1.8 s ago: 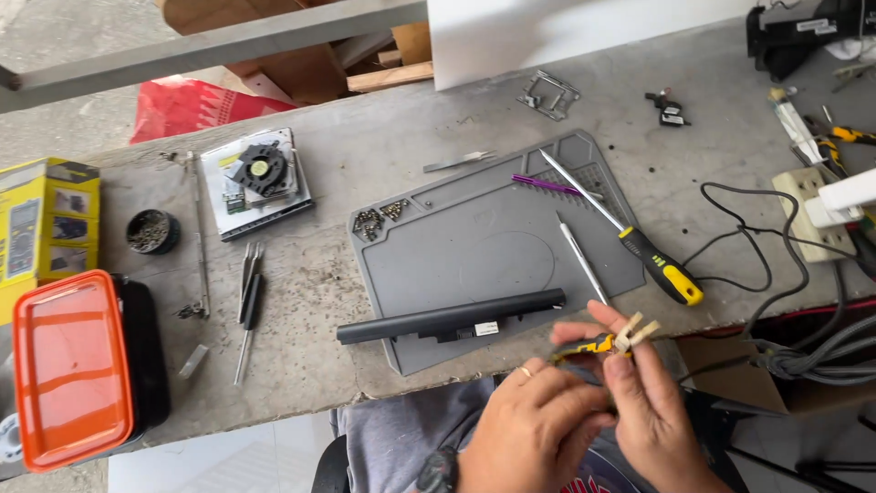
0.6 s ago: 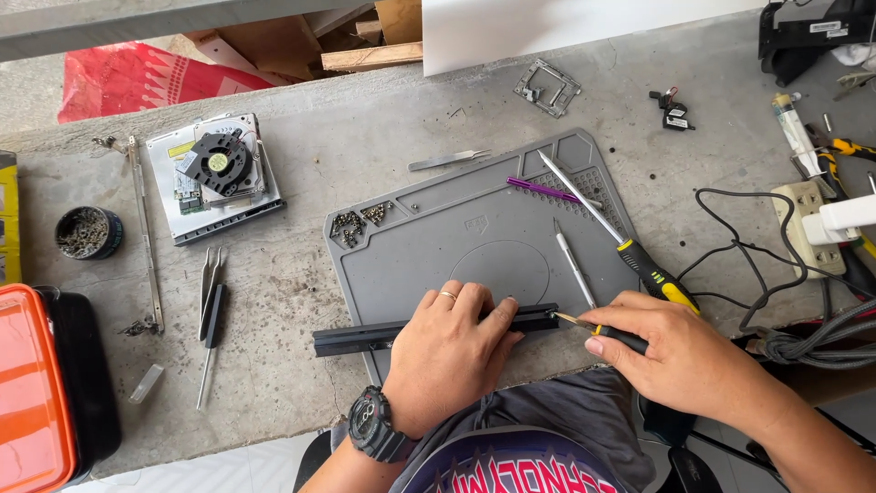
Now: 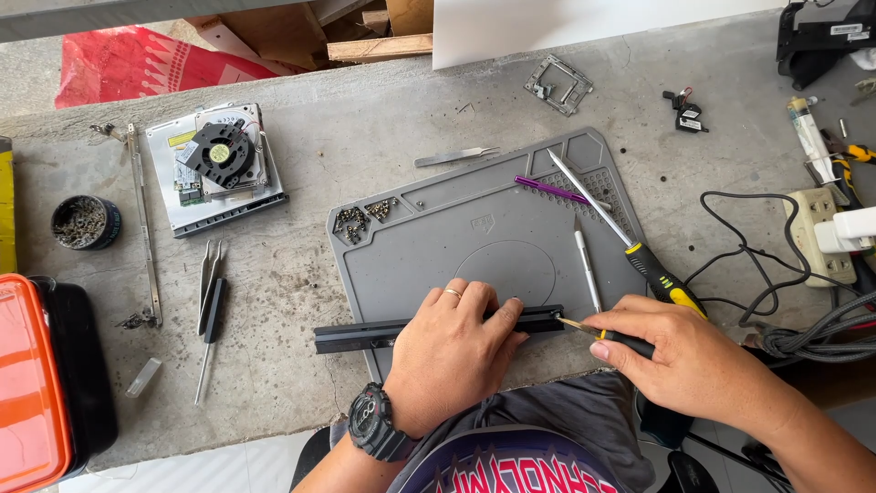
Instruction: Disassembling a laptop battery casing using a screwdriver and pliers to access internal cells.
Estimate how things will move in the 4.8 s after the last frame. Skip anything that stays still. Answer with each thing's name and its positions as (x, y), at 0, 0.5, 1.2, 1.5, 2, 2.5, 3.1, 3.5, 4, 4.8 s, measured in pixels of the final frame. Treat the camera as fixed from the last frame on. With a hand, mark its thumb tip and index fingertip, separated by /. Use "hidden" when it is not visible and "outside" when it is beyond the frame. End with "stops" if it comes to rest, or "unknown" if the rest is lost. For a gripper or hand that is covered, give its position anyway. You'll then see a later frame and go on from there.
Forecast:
long black laptop battery: (438, 330) (439, 327) (441, 331) (443, 331) (447, 332) (448, 327) (434, 324) (424, 338) (421, 356) (416, 352)
yellow and black needle-nose pliers: (613, 337) (607, 335) (608, 338) (604, 335) (604, 333) (583, 344) (613, 371) (587, 373) (586, 385) (586, 378)
silver craft knife: (587, 266) (586, 264) (584, 263) (582, 260) (589, 257) (592, 253) (568, 268) stops
left hand: (522, 330)/(509, 311) (522, 329)/(508, 311) (525, 332)/(515, 305) (524, 330)/(514, 302) (523, 329)/(514, 302) (522, 328)/(517, 296) (495, 327)/(495, 298) (454, 349)/(449, 310) (464, 370)/(422, 329) (465, 369)/(422, 326)
right hand: (596, 348)/(579, 326) (588, 340)/(601, 351) (587, 339)/(609, 351) (585, 339)/(607, 347) (584, 339)/(605, 337) (567, 334)/(582, 356) (598, 380)/(586, 346) (575, 384)/(567, 357) (578, 399)/(569, 369) (578, 392)/(570, 369)

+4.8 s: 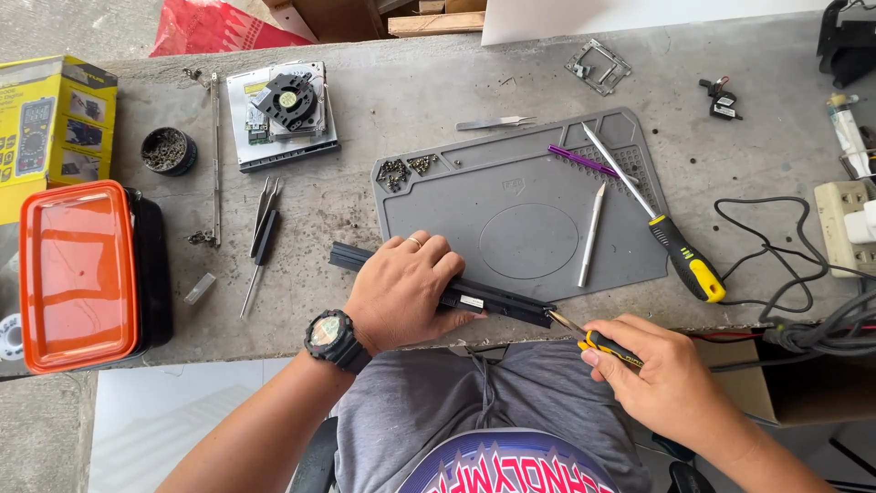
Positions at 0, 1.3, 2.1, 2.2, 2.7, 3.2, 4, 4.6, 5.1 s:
yellow and black needle-nose pliers: (600, 342) (598, 328) (622, 343) (609, 336) (605, 326) (605, 314) (603, 304) (599, 313) (600, 324)
left hand: (484, 317)/(447, 276) (502, 316)/(460, 293) (503, 314)/(461, 293) (503, 316)/(462, 289) (504, 318)/(459, 291) (506, 317)/(464, 293) (505, 317)/(460, 295) (503, 316)/(471, 285) (507, 327)/(469, 292)
right hand: (590, 355)/(584, 334) (588, 339)/(580, 324) (608, 350)/(604, 329) (596, 345)/(589, 322) (601, 337)/(588, 311) (611, 318)/(588, 299) (613, 309)/(584, 293) (620, 311)/(586, 302) (611, 326)/(583, 312)

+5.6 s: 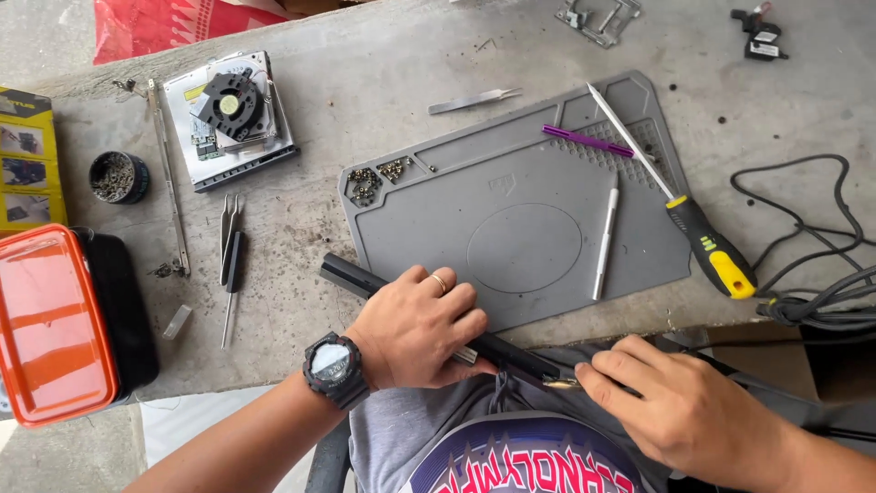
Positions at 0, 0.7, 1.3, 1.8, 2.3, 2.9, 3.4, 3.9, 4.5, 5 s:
right hand: (616, 385)/(584, 371) (598, 394)/(576, 381) (597, 394)/(576, 378) (604, 394)/(585, 385) (601, 399)/(576, 380) (580, 401)/(566, 385) (575, 403)/(567, 383) (583, 401)/(575, 381) (580, 400)/(578, 370) (584, 391)/(579, 359)

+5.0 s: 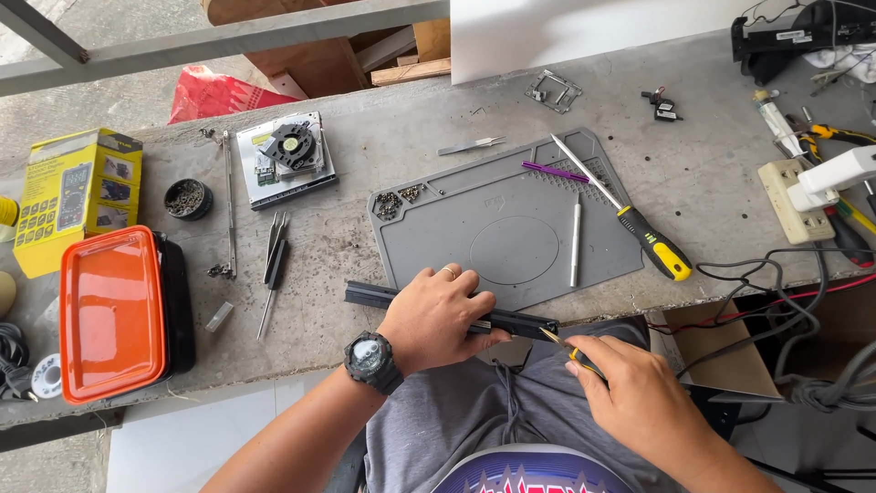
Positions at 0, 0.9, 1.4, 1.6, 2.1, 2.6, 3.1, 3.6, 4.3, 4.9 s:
yellow and black needle-nose pliers: (582, 359) (602, 348) (603, 349) (604, 348) (625, 308) (578, 318) (554, 307) (620, 340) (603, 352) (599, 358)
right hand: (575, 366)/(568, 341) (589, 337)/(579, 354) (592, 338)/(583, 356) (592, 333)/(583, 355) (620, 327)/(600, 296) (556, 323)/(551, 298) (543, 321)/(533, 294) (609, 358)/(596, 327) (593, 365)/(584, 334) (592, 368)/(582, 339)

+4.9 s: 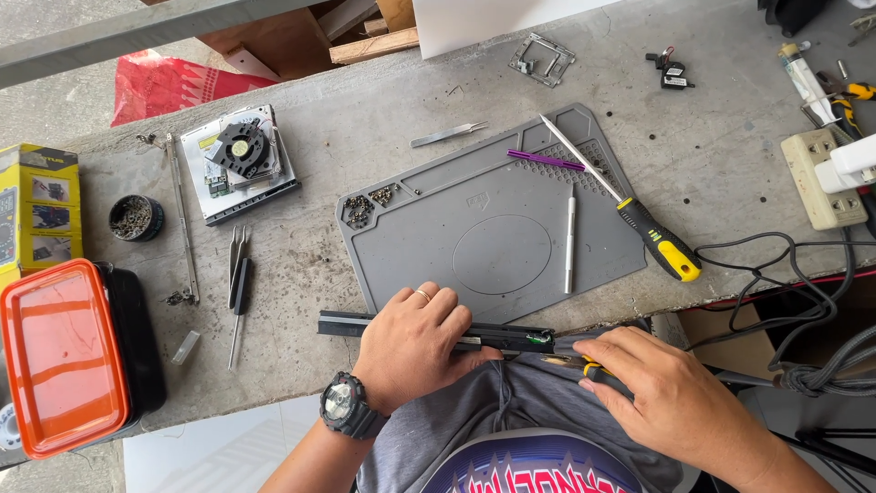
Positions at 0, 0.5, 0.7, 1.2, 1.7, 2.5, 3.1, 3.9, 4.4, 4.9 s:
long black laptop battery: (437, 331) (436, 333) (436, 333) (437, 333) (438, 335) (497, 385) (492, 377) (447, 447) (391, 442) (369, 395)
yellow and black needle-nose pliers: (595, 371) (606, 371) (613, 360) (614, 360) (610, 363) (581, 321) (569, 304) (507, 414) (484, 391) (576, 386)
left hand: (503, 357)/(449, 333) (502, 355)/(450, 333) (502, 354)/(449, 332) (503, 354)/(449, 334) (504, 358)/(454, 334) (489, 348)/(502, 394) (483, 324)/(509, 393) (412, 433)/(465, 420) outside/(390, 442) (440, 414)/(426, 369)
right hand: (588, 382)/(577, 351) (597, 382)/(585, 349) (603, 375)/(596, 335) (604, 371)/(598, 332) (600, 380)/(594, 341) (537, 358)/(546, 311) (528, 337)/(540, 293) (470, 466)/(458, 417) (470, 438)/(448, 381) (575, 394)/(544, 358)

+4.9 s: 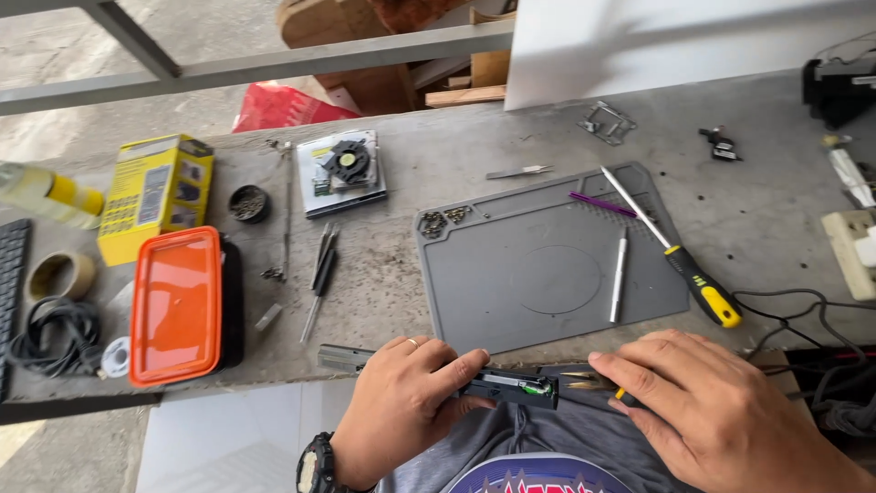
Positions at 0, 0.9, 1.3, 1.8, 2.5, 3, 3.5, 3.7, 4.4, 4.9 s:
long black laptop battery: (431, 374) (454, 366) (451, 372) (455, 361) (470, 356) (514, 291) (515, 296) (505, 319) (486, 289) (499, 280)
yellow and black needle-nose pliers: (623, 388) (644, 379) (636, 392) (632, 394) (641, 429) (650, 378) (660, 386) (647, 412) (622, 383) (610, 393)
left hand: (492, 401)/(483, 360) (520, 388)/(500, 360) (509, 381)/(501, 372) (507, 364)/(499, 382) (535, 408)/(510, 374) (548, 332)/(523, 290) (524, 339)/(502, 317) (498, 284)/(510, 299) (525, 284)/(518, 297) (552, 296)/(528, 294)
right hand: (621, 397)/(597, 357) (657, 373)/(622, 354) (633, 400)/(618, 362) (646, 402)/(626, 373) (633, 446)/(615, 439) (646, 395)/(633, 368) (660, 406)/(646, 374) (652, 429)/(629, 390) (625, 399)/(608, 361) (614, 401)/(601, 395)

